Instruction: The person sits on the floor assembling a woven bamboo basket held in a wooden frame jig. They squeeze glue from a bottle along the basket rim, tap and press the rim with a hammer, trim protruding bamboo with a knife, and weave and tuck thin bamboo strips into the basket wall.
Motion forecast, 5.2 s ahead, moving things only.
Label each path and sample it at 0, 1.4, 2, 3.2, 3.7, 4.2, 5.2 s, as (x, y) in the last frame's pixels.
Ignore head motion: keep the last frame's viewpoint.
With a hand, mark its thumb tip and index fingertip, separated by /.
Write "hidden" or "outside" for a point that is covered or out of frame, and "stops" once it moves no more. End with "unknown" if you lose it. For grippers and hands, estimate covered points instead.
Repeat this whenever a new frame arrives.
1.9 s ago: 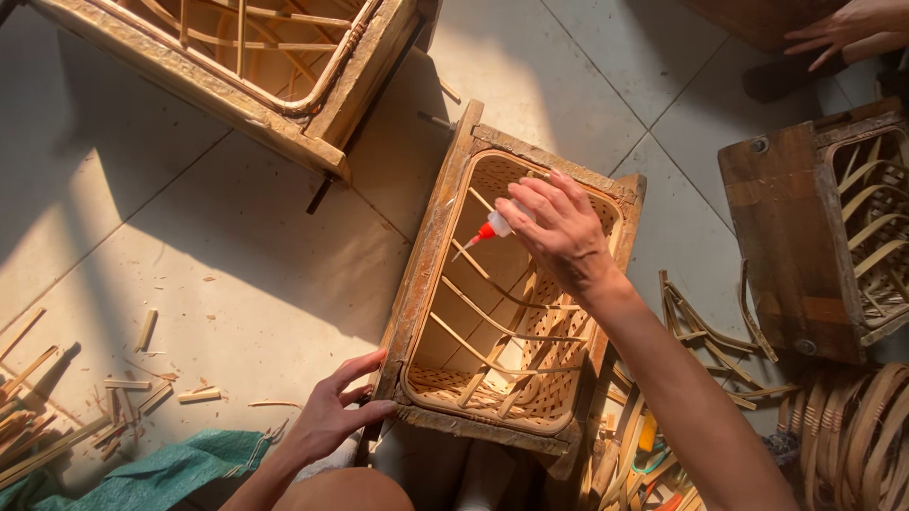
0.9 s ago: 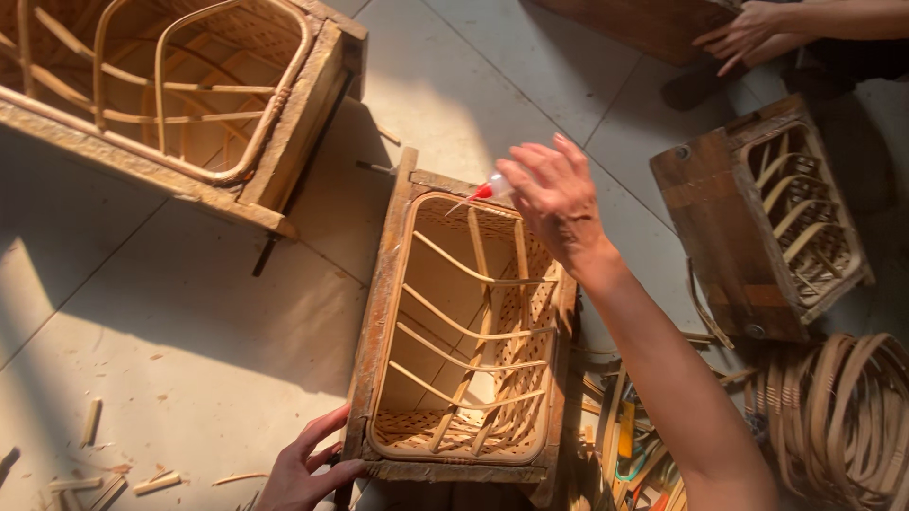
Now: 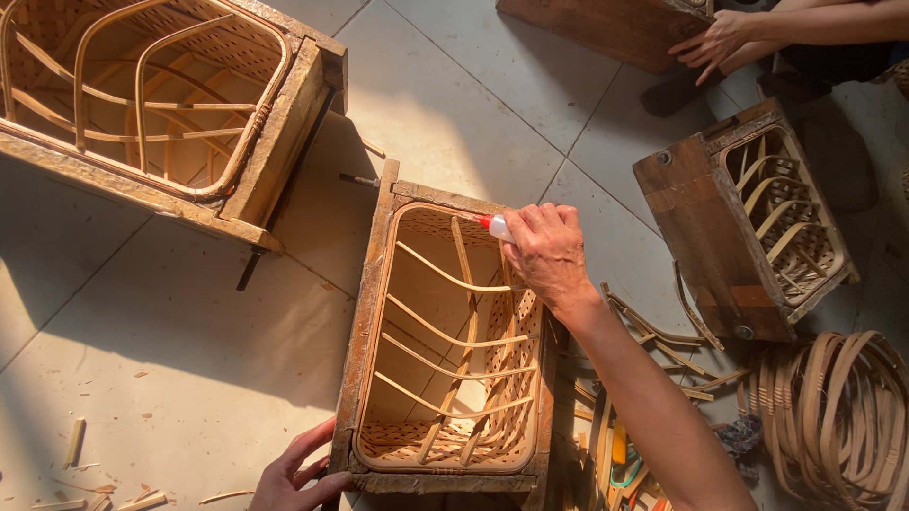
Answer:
woven bamboo basket in wooden jig: (452, 341) (446, 347) (446, 343) (558, 210) (434, 296) (394, 303) (445, 311)
small glue bottle with red cap: (498, 227) (580, 342) (597, 297) hidden (600, 302) stops
left hand: (347, 476)/(337, 420) (291, 408)/(303, 387) (353, 201)/(373, 216) (319, 161)/(429, 116) (338, 449)/(312, 404) (319, 429)/(312, 410) (463, 471)/(482, 432)
right hand: (509, 243)/(507, 213) (582, 345)/(573, 333) (582, 287)/(602, 278) (795, 352)/(719, 303) (484, 473)/(484, 461) (532, 477)/(536, 464) outside

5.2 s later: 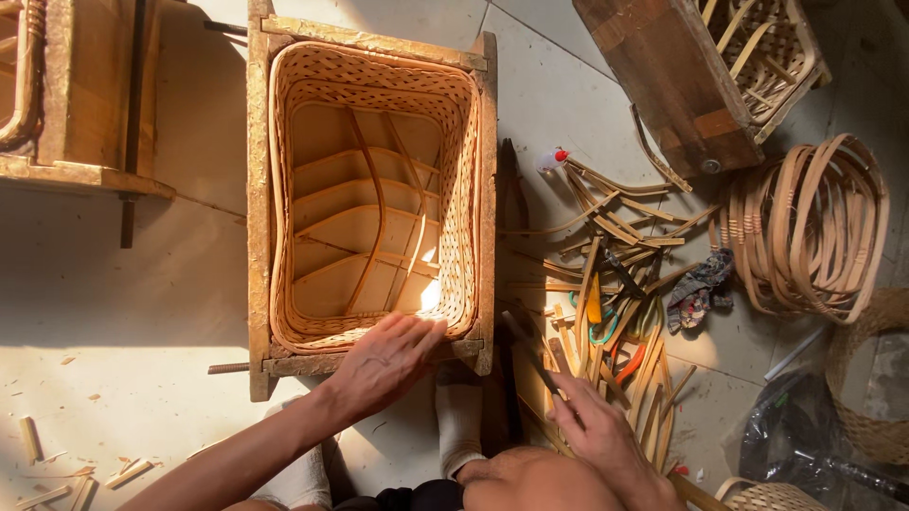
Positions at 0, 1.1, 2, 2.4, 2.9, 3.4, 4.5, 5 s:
knife with long wooden handle: (565, 400) (561, 407) (554, 423) (550, 405) (569, 359) (399, 406) (428, 428) (367, 176)
left hand: (430, 359)/(440, 318) (420, 363)/(444, 327) (424, 361)/(440, 331) (423, 359)/(443, 325) (383, 378)/(388, 302) (280, 338)/(270, 296) (308, 328)/(262, 276) (326, 299)/(248, 249)
right hand: (560, 404)/(558, 369) (533, 401)/(510, 366) (515, 376)/(524, 397) (508, 366)/(511, 365) (546, 356)/(547, 309) (352, 408)/(348, 362) (359, 424)/(348, 362) (329, 240)/(320, 226)

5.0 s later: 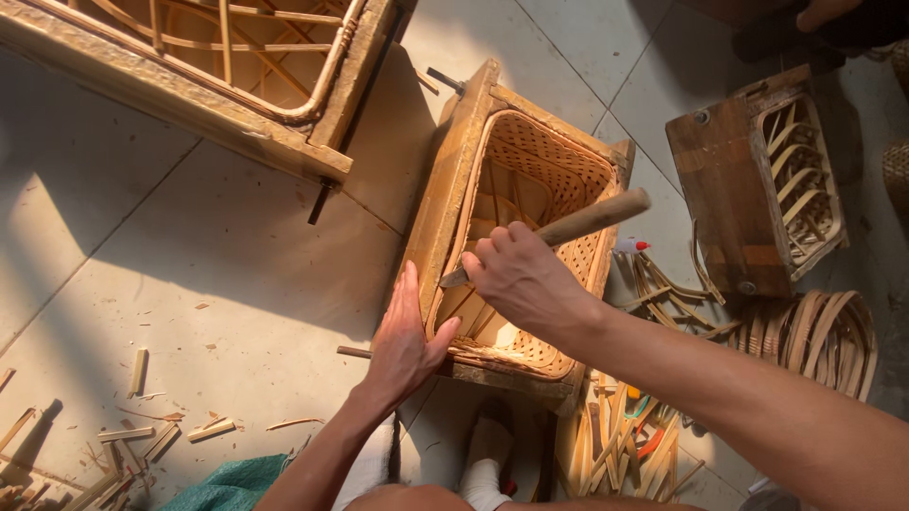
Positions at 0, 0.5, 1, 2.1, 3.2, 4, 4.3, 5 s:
knife with long wooden handle: (547, 236) (426, 184) (660, 172) (629, 69) (609, 60) (560, 6) outside outside
left hand: (456, 322)/(404, 261) (449, 312)/(408, 259) (497, 233)/(460, 172) (467, 196)/(438, 140) (451, 212)/(431, 159) (452, 202)/(435, 152) (448, 200)/(438, 149) (443, 204)/(435, 153)
right hand: (496, 276)/(490, 262) (425, 220)/(450, 222) (603, 159)/(592, 132) (561, 85)/(554, 97) (552, 88)/(548, 92) (514, 65)/(529, 68) (525, 52)/(545, 62) (498, 50)/(511, 59)

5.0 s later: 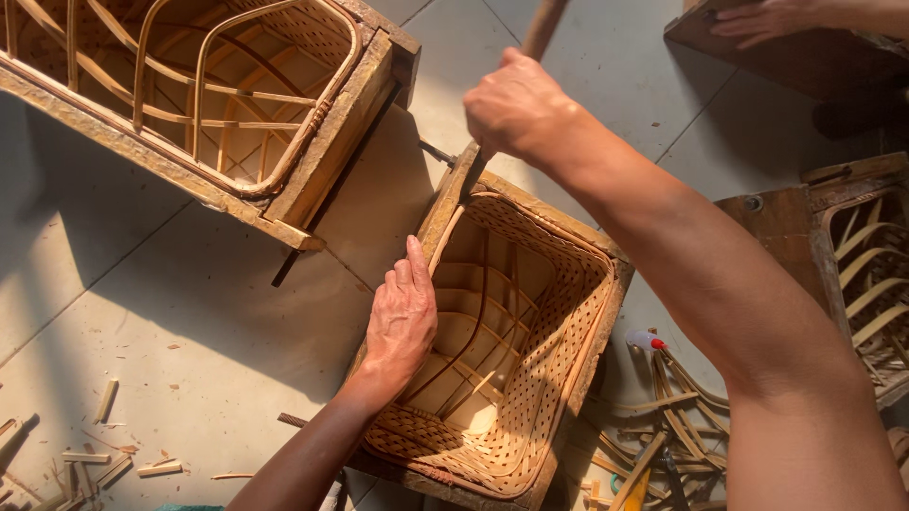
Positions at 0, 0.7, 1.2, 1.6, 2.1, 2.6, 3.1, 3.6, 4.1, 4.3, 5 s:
woven bamboo basket in wooden jig: (486, 343) (472, 350) (462, 347) (468, 349) (476, 341) (420, 322) (407, 329) (468, 367) (462, 355) stops
knife with long wooden handle: (511, 88) (726, 347) (730, 288) (724, 298) outside outside outside stops
teal-handled scissors: outside outside outside outside outside outside outside outside outside outside (642, 293)
left hand: (413, 287)/(405, 238) (401, 328)/(383, 276) (399, 316)/(381, 280) (402, 319)/(390, 276) (395, 301)/(395, 246) (369, 309)/(350, 298) (346, 333)/(327, 323) (515, 323)/(513, 310) (542, 246)/(531, 262) (540, 249)/(528, 263) (544, 255)/(537, 259)
right hand: (489, 135)/(502, 146) (664, 301)/(660, 297) (652, 274)/(646, 279) (659, 280)/(653, 282) (607, 486)/(605, 470) outside outside (628, 506)/outside outside outside (607, 300)/(647, 281)

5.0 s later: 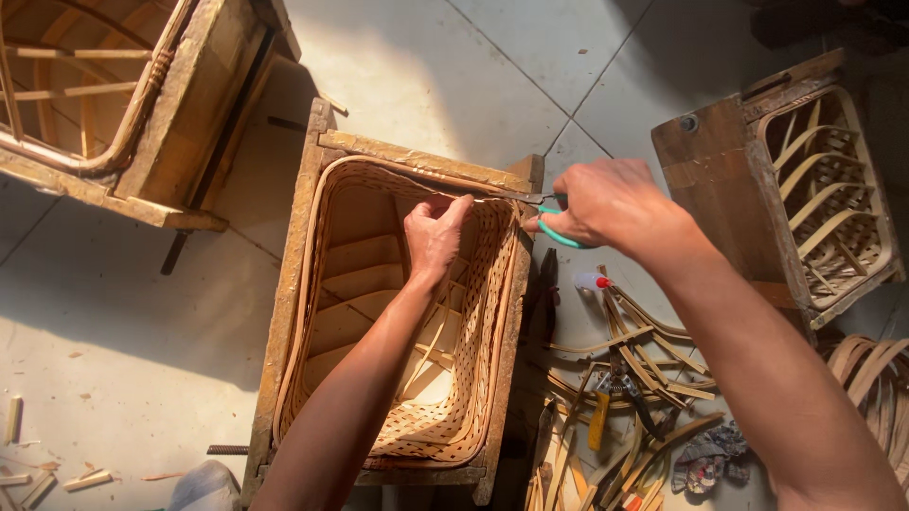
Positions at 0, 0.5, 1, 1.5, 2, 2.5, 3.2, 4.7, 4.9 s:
teal-handled scissors: (551, 216) (563, 218) (559, 210) (559, 207) (564, 205) (557, 202) (586, 207) (576, 492) (579, 507)
left hand: (465, 197)/(461, 203) (464, 197)/(462, 204) (466, 197)/(464, 202) (465, 196)/(463, 207) (467, 196)/(468, 202) (468, 193)/(469, 198) (471, 186)/(471, 198) (462, 186)/(460, 153) (484, 241)/(478, 185)
right hand: (524, 231)/(568, 207) (537, 234)/(575, 226) (534, 226)/(578, 234) (535, 223)/(589, 230) (537, 220)/(587, 229) (528, 217)/(573, 223) (557, 206)/(612, 219) (565, 473)/(564, 484) (574, 500)/outside

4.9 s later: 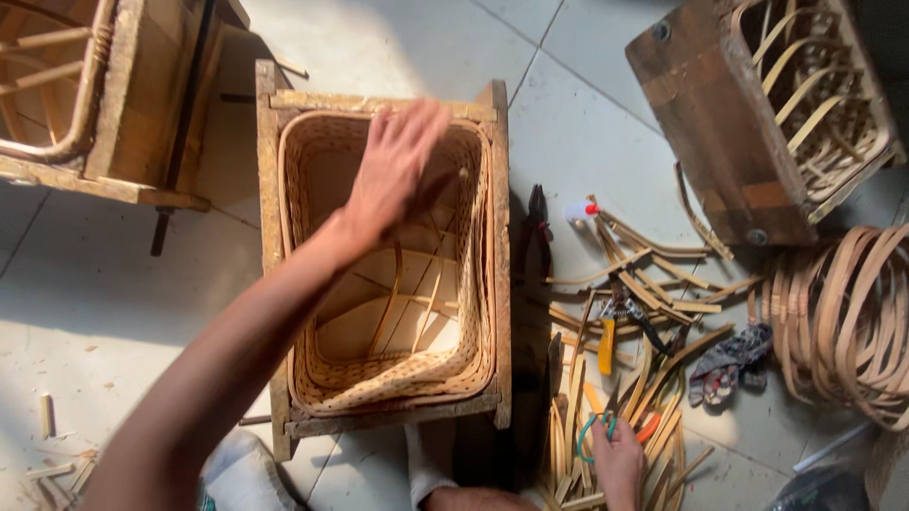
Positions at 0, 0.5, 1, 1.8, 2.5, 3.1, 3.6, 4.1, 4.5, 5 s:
woven bamboo basket in wooden jig: (386, 263) (385, 252) (398, 257) (400, 230) (412, 210) (393, 245) stops
long thin bamboo strip: hidden hidden hidden hidden hidden outside outside (177, 458) (347, 473) outside
left hand: (461, 166)/(445, 107) (393, 425)/(407, 391) (251, 386)/(264, 320) outside outside outside (65, 458)/(81, 435) outside outside (6, 391)/(40, 290)
right hand: (595, 421)/(600, 435) (619, 432)/(625, 450) (428, 419)/(416, 378) (445, 319)/(429, 283) (446, 283)/(431, 257) outside outside/(13, 510) (637, 177)/(627, 188) outside (473, 203)/(434, 188)

